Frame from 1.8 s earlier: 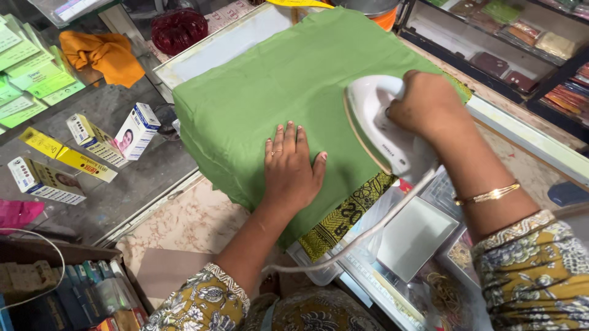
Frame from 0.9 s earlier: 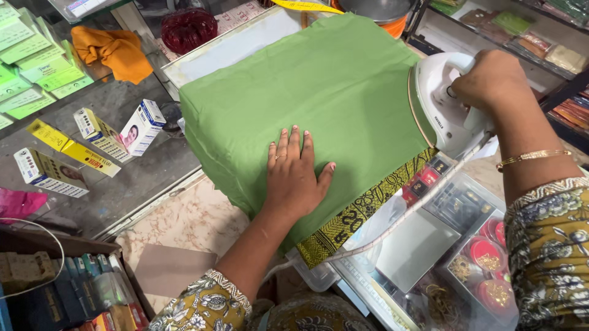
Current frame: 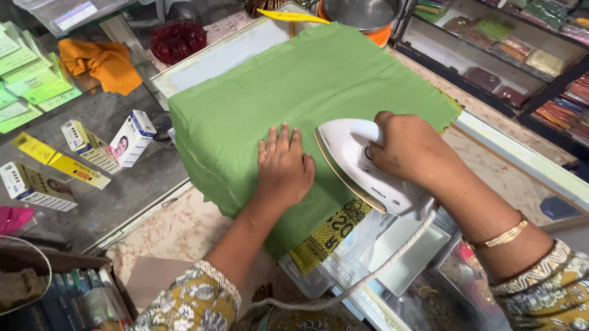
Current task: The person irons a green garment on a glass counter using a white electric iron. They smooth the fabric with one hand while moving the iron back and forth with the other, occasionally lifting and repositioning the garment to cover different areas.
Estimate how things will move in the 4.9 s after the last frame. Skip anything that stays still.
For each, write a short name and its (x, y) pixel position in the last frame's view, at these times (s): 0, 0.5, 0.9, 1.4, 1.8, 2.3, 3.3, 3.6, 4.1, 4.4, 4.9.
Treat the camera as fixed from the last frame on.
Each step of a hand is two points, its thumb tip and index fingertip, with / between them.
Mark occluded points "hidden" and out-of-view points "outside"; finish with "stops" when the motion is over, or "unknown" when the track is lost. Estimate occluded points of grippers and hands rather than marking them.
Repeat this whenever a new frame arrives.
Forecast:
white electric iron: (366, 165) (374, 121) (386, 90) (385, 67) (392, 84) (431, 109) (362, 168) (334, 191) (324, 160) (330, 129) (335, 103)
left hand: (308, 157)/(295, 130) (323, 87)/(324, 69) (326, 63)/(317, 48) (321, 53)/(307, 37) (361, 109)/(347, 83) (357, 176)/(337, 140) (327, 222)/(316, 204) (304, 219)/(297, 215) (263, 172)/(254, 167) (287, 162)/(253, 137) (305, 171)/(268, 144)
right hand: (373, 151)/(383, 136) (385, 106)/(392, 95) (397, 71)/(401, 61) (392, 47)/(397, 37) (398, 68)/(406, 57) (438, 93)/(447, 84) (364, 154)/(370, 137) (338, 174)/(345, 161) (330, 139)/(333, 128) (338, 106)/(340, 96) (339, 84)/(344, 71)

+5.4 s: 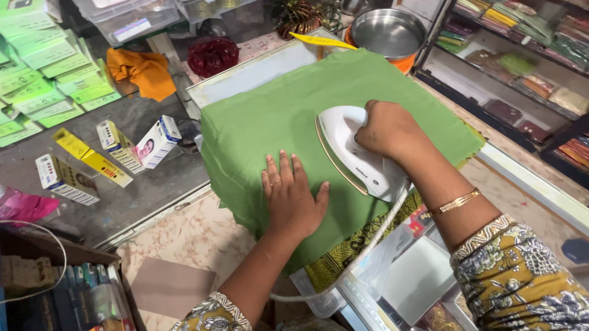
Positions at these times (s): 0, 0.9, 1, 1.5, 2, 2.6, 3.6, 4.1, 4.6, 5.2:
white electric iron: (359, 152) (363, 182) (350, 193) (297, 170) (301, 172) (331, 190) (360, 152) (349, 178) (386, 164) (447, 146)
left hand: (325, 185)/(292, 156) (295, 181)/(261, 161) (286, 183)/(250, 166) (274, 183)/(245, 172) (264, 178)/(244, 164) (282, 162)/(268, 146) (292, 171)/(273, 151) stops
right hand: (367, 131)/(371, 122) (365, 170)/(377, 157) (349, 179)/(360, 165) (298, 150)/(303, 138) (303, 151)/(307, 140) (338, 171)/(344, 159) (362, 133)/(370, 123) (352, 160)/(360, 151) (386, 147)/(402, 134) (455, 131)/(468, 133)

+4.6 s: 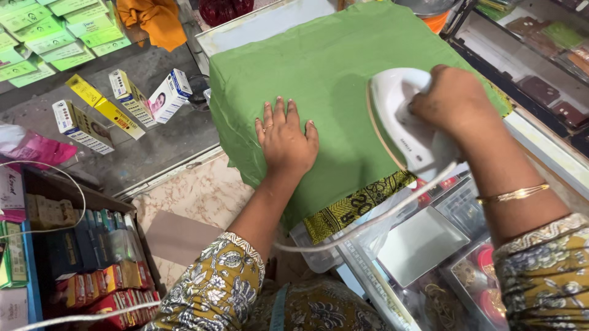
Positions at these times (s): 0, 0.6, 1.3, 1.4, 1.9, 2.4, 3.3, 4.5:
white electric iron: (410, 121) (479, 108) (382, 126) (378, 119) (354, 82) (336, 112) (318, 109) (429, 104)
left hand: (309, 124)/(289, 102) (309, 124)/(289, 101) (307, 123)/(287, 99) (307, 123)/(287, 98) (308, 122)/(286, 98) (294, 113)/(266, 98) (281, 108)/(255, 97) (301, 119)/(270, 95)
right hand: (414, 102)/(433, 89) (492, 91)/(505, 94) (386, 106)/(400, 96) (383, 99)/(395, 88) (360, 61)/(365, 49) (338, 90)/(346, 77) (319, 87)/(326, 74) (438, 86)/(451, 73)

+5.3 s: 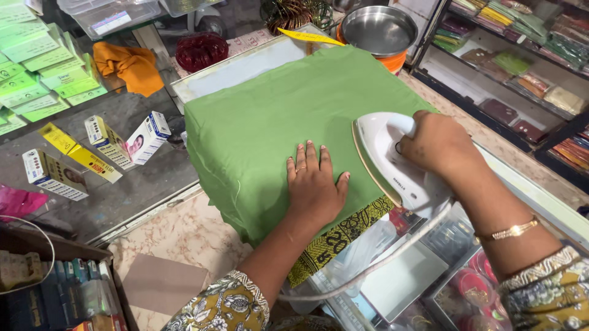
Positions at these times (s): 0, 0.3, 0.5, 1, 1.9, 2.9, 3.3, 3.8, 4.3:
white electric iron: (398, 161) (430, 138) (431, 139) (389, 171) (310, 183) (308, 174) (345, 168) (344, 145) (340, 117)
left hand: (346, 175)/(322, 147) (357, 181)/(320, 146) (361, 187)/(320, 146) (326, 187)/(296, 156) (264, 180)/(238, 161) (266, 181)/(241, 161) (291, 177)/(273, 151) (307, 176)/(282, 152) (308, 177)/(284, 152)
right hand: (404, 144)/(415, 134) (436, 118)/(454, 114) (438, 124)/(451, 118) (395, 155)/(406, 144) (310, 164)/(317, 153) (310, 156)/(320, 144) (350, 149)/(357, 137) (351, 125)/(356, 116) (345, 96)/(350, 90)

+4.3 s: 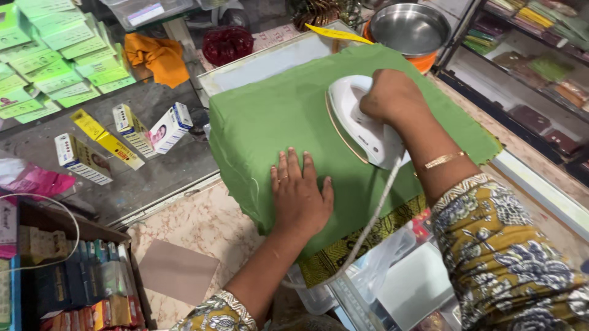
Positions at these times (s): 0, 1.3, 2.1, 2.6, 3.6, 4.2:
white electric iron: (364, 121) (450, 144) (449, 119) (431, 94) (407, 93) (411, 130)
left hand: (327, 180)/(304, 154) (328, 183)/(306, 153) (359, 188)/(332, 153) (358, 189)/(331, 155) (359, 191)/(333, 156) (362, 193)/(333, 156)
right hand: (370, 100)/(375, 93) (456, 132)/(469, 121) (460, 105)/(467, 89) (444, 84)/(446, 65) (413, 78)/(419, 63) (414, 116)/(420, 100)

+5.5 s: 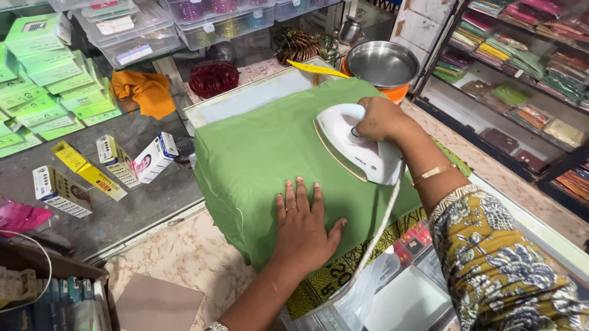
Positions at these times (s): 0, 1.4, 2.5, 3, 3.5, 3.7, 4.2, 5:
white electric iron: (355, 143) (404, 156) (439, 164) (410, 184) (379, 207) (370, 209) (347, 202) (318, 172)
left hand: (342, 221)/(314, 185) (353, 225)/(314, 182) (354, 237)/(316, 186) (344, 252)/(313, 190) (338, 253)/(304, 196) (337, 253)/(303, 196) (321, 224)/(304, 187) (296, 202)/(281, 171)
right hand: (361, 130)/(360, 115) (411, 145)/(416, 129) (447, 149)/(451, 137) (414, 174)/(416, 158) (383, 197)/(382, 180) (376, 200)/(374, 184) (357, 192)/(355, 175) (325, 159)/(324, 143)

